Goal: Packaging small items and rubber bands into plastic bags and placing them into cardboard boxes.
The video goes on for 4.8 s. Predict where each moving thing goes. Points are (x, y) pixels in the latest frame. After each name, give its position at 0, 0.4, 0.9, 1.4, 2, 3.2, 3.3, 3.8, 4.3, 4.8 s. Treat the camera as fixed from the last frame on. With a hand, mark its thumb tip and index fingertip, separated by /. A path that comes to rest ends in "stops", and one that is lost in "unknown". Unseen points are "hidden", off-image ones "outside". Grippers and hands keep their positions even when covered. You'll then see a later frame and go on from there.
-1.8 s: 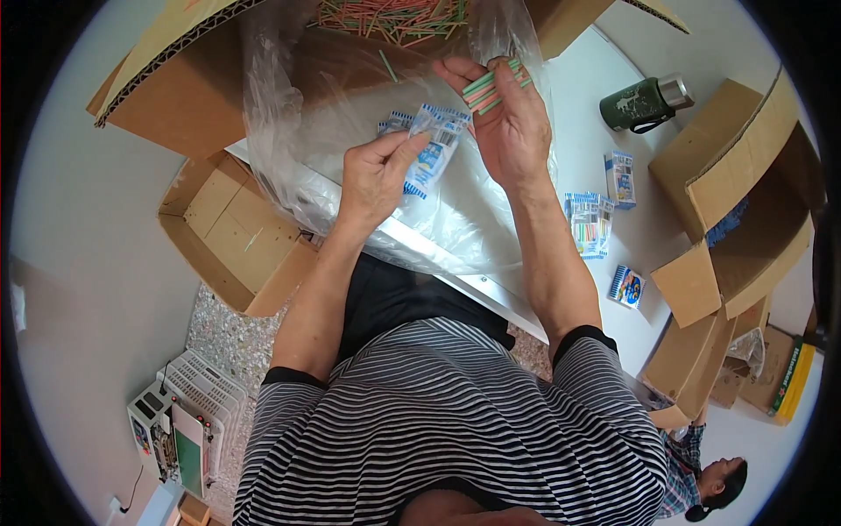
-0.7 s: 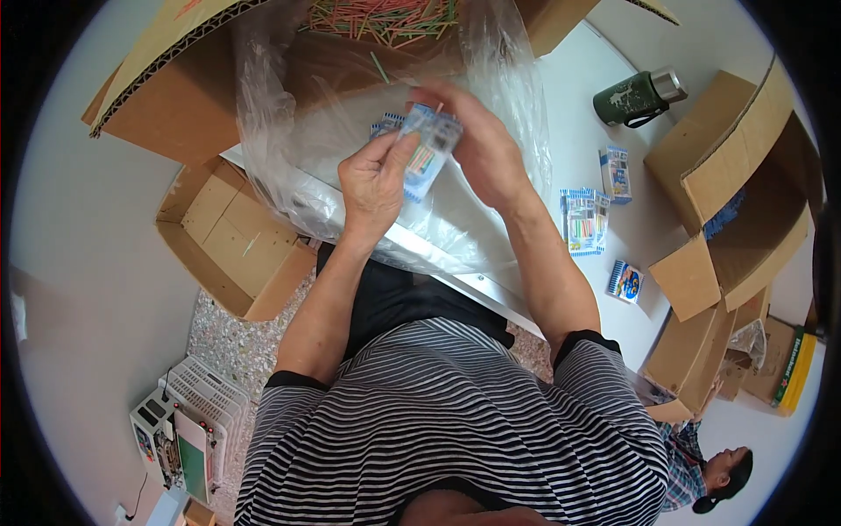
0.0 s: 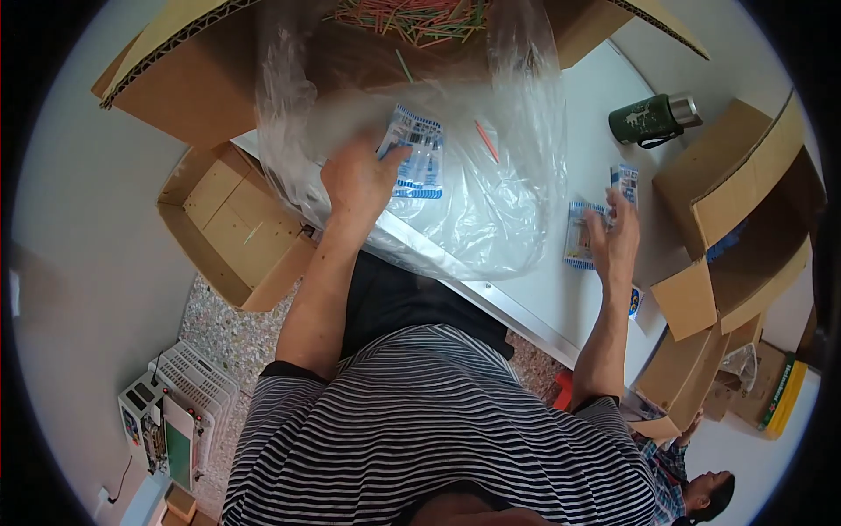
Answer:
blue and white plastic packet: (414, 149) (418, 143) (410, 144) (321, 55) (419, 46) (430, 136) (429, 139) (434, 146) (447, 165) (445, 155)
bunch of mostly pink sticks: hidden hidden hidden (449, 30) (464, 113) (504, 102) (490, 106) (506, 98) (495, 106) (472, 110)
left hand: (406, 149)/(380, 146) (392, 138)/(382, 146) (387, 141)/(379, 149) (305, 46)/(327, 57) (412, 50)/(417, 54) (417, 125)/(420, 128) (423, 126)/(425, 128) (427, 139)/(432, 146) (440, 152)/(441, 161) (438, 145)/(441, 148)
right hand: (592, 207)/(601, 192) (439, 8)/outside (429, 8)/outside (446, 23)/(444, 13) (465, 93)/(456, 110) (524, 77)/(512, 73) (511, 81)/(500, 77) (529, 73)/(516, 71) (508, 85)/(493, 73) (485, 85)/(465, 83)

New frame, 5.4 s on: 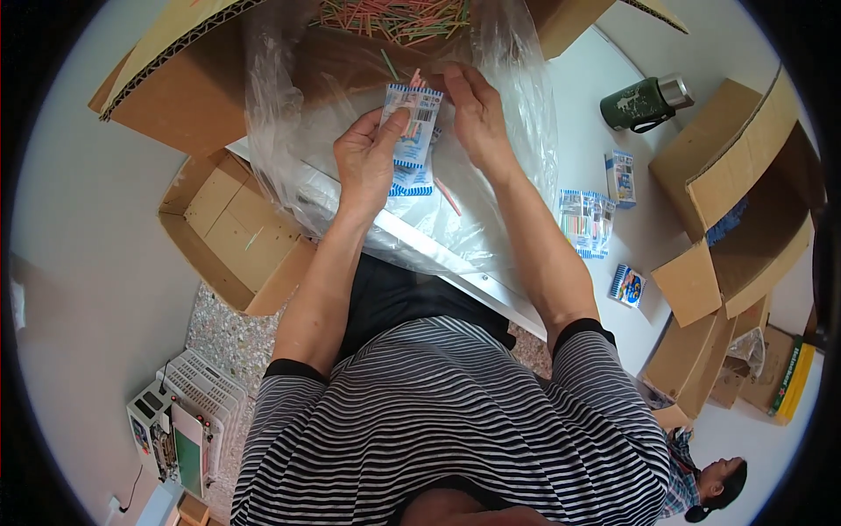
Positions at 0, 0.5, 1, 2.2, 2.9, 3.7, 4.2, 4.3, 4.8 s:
blue and white plastic packet: (410, 126) (484, 129) (580, 224) stops
blue and white plastic packet: (411, 176) (411, 176) (408, 153) (356, 113) (449, 75) (365, 76) (403, 100) (419, 103) (436, 141)
bunch of mostly pink sticks: (413, 116) (469, 136) (575, 228) hidden hidden hidden hidden hidden hidden
bunch of pink sticks: hidden hidden hidden hidden (424, 150) (466, 151) (489, 127) (504, 117) (506, 91)
left hand: (403, 115)/(408, 109) (400, 123)/(389, 108) (399, 153)/(376, 148) (337, 122)/(348, 131) (435, 71)/(446, 72) (345, 76)/(362, 83) (397, 98)/(403, 98) (413, 105)/(417, 106) (427, 140)/(431, 155)
right hand: (459, 71)/(439, 69) (503, 136)/(501, 129) (593, 199)/(602, 199) outside/(402, 0) (411, 135)/(405, 153) (451, 133)/(445, 131) (506, 99)/(489, 100) (520, 91)/(502, 88) (533, 65)/(511, 56)

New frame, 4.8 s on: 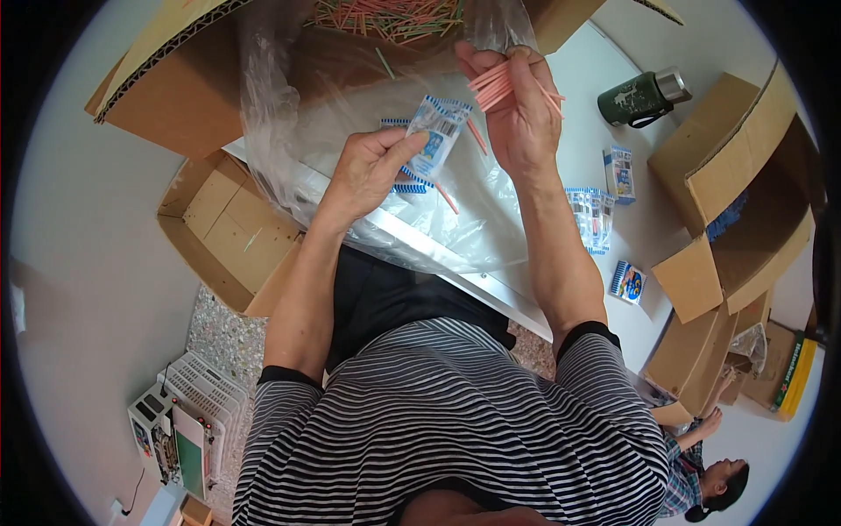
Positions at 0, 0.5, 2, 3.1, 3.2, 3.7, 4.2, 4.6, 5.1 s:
blue and white plastic packet: (431, 138) (439, 149) (430, 143) (563, 220) stops
blue and white plastic packet: (397, 128) (397, 128) hidden (404, 147) (401, 148) (385, 147) (352, 101) (443, 79) (397, 85)
bunch of pink sticks: (499, 85) (478, 97) (424, 151) hidden hidden hidden hidden hidden hidden
bunch of pink sticks: hidden hidden hidden hidden hidden hidden (438, 6) (456, 167) (478, 136)
left hand: (421, 137)/(425, 152) (433, 149)/(442, 162) (419, 136)/(429, 127) (387, 145)/(378, 148) (387, 145)/(379, 148) (376, 150)/(371, 151) (344, 110)/(351, 115) (408, 66)/(416, 72) (378, 80)/(382, 83)
right hand: (526, 59)/(504, 50) (502, 71)/(479, 67) (450, 79)/(421, 73) (434, 23)/(431, 6) (426, 16)/outside (425, 8)/outside outside (433, 132)/(430, 155) (472, 133)/(464, 136)

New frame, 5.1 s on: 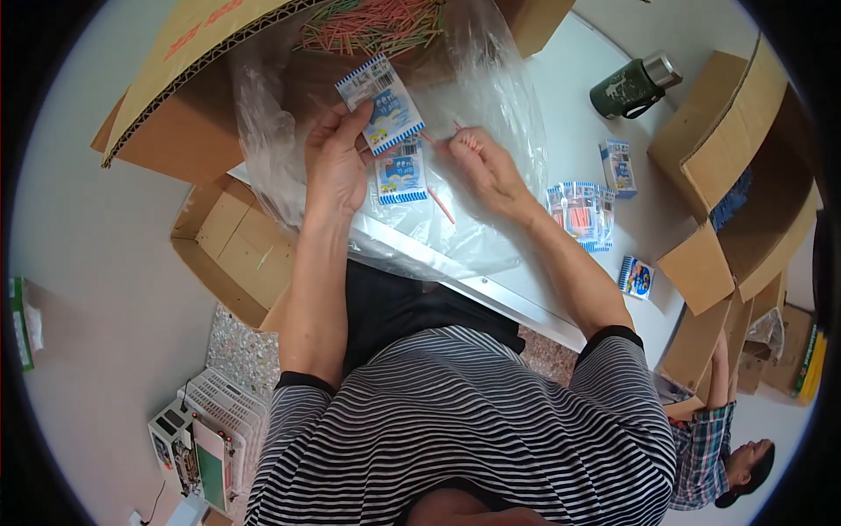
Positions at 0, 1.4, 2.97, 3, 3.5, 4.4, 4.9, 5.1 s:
blue and white plastic packet: (380, 104) (441, 197) (570, 205) stops
blue and white plastic packet: (401, 172) (401, 172) (401, 172) (401, 172) (386, 159) (314, 127) (427, 68) (453, 101)
bunch of pink sticks: (468, 145) (472, 137) (574, 208) (576, 212) hidden hidden hidden hidden
bunch of pink sticks: hidden hidden hidden hidden hidden hidden (423, 150) (440, 168)
left hand: (363, 101)/(368, 103) (439, 183)/(441, 199) (396, 169)/(365, 173) (397, 170)/(365, 173) (378, 161)/(368, 169) (324, 143)/(324, 147) (395, 53)/(404, 57) (437, 99)/(440, 104)
right hand: (461, 143)/(454, 146) (487, 117)/(461, 116) (574, 188)/(574, 170) (574, 193)/(577, 174) (410, 48)/(408, 34) (377, 26)/(381, 35) (402, 121)/(400, 147) (425, 137)/(417, 160)

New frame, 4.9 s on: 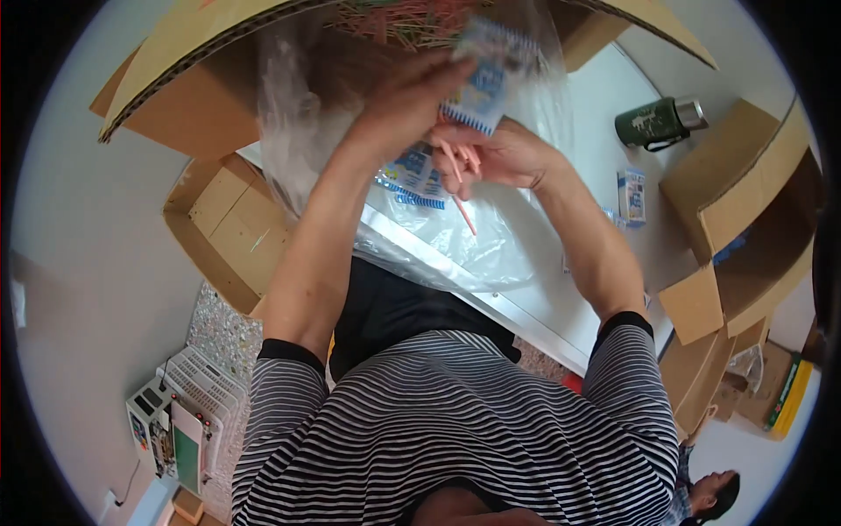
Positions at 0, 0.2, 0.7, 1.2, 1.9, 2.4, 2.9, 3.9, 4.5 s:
blue and white plastic packet: (488, 75) (501, 113) (433, 124) (452, 166) (452, 178) (450, 181) (454, 184) (461, 194) (467, 185)
bunch of pink sticks: (459, 156) (472, 176) (485, 159) (520, 125) (509, 125) (511, 128) (516, 127) (495, 148) (457, 190)
left hand: (450, 50)/(454, 55) (479, 105)/(479, 109) (415, 112)/(417, 112) (438, 159)/(436, 154) (443, 170)/(445, 167) (441, 172)/(442, 174) (441, 176)/(443, 182) (451, 182)/(453, 189) (434, 167)/(446, 167)
right hand: (442, 122)/(434, 148) (463, 142)/(449, 164) (488, 140)/(480, 142) (556, 98)/(527, 90) (544, 97)/(516, 92) (552, 99)/(520, 93) (560, 100)/(526, 91) (514, 123)/(489, 125) (474, 166)/(462, 132)

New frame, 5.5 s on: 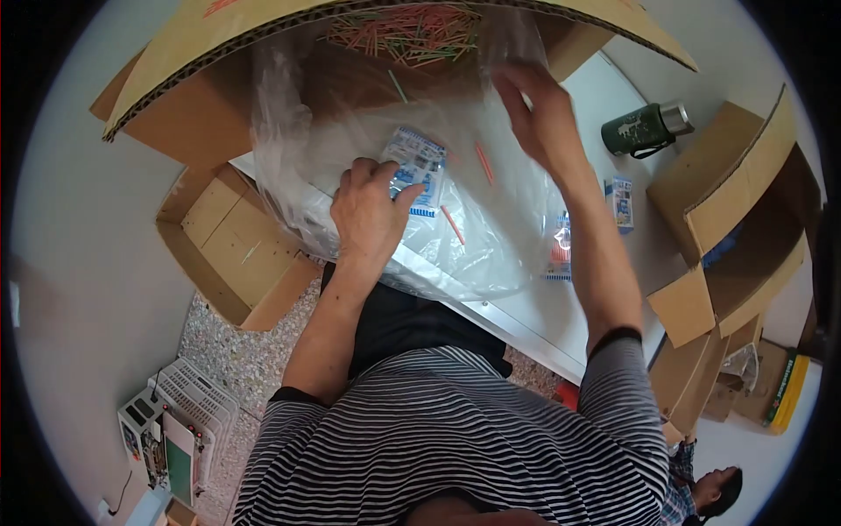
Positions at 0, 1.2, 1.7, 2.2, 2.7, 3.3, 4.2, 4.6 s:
blue and white plastic packet: (415, 166) (415, 176) (415, 176) (415, 176) (413, 159) (422, 145) (463, 186) (462, 178)
bunch of pink sticks: hidden hidden (450, 140) (490, 130) (491, 139) (517, 136) (541, 127) (513, 137)
left hand: (418, 188)/(393, 166) (391, 151)/(363, 132) (446, 44)/(453, 65) (415, 143)/(385, 123) (403, 159)/(388, 148) (412, 144)/(413, 141) (449, 182)/(451, 174) (452, 175)/(451, 164)
right hand: (507, 86)/(506, 68) (451, 20)/outside (441, 107)/(424, 126) (477, 124)/(464, 127) (481, 132)/(471, 134) (533, 110)/(507, 109) (569, 109)/(542, 95) (526, 121)/(500, 118)

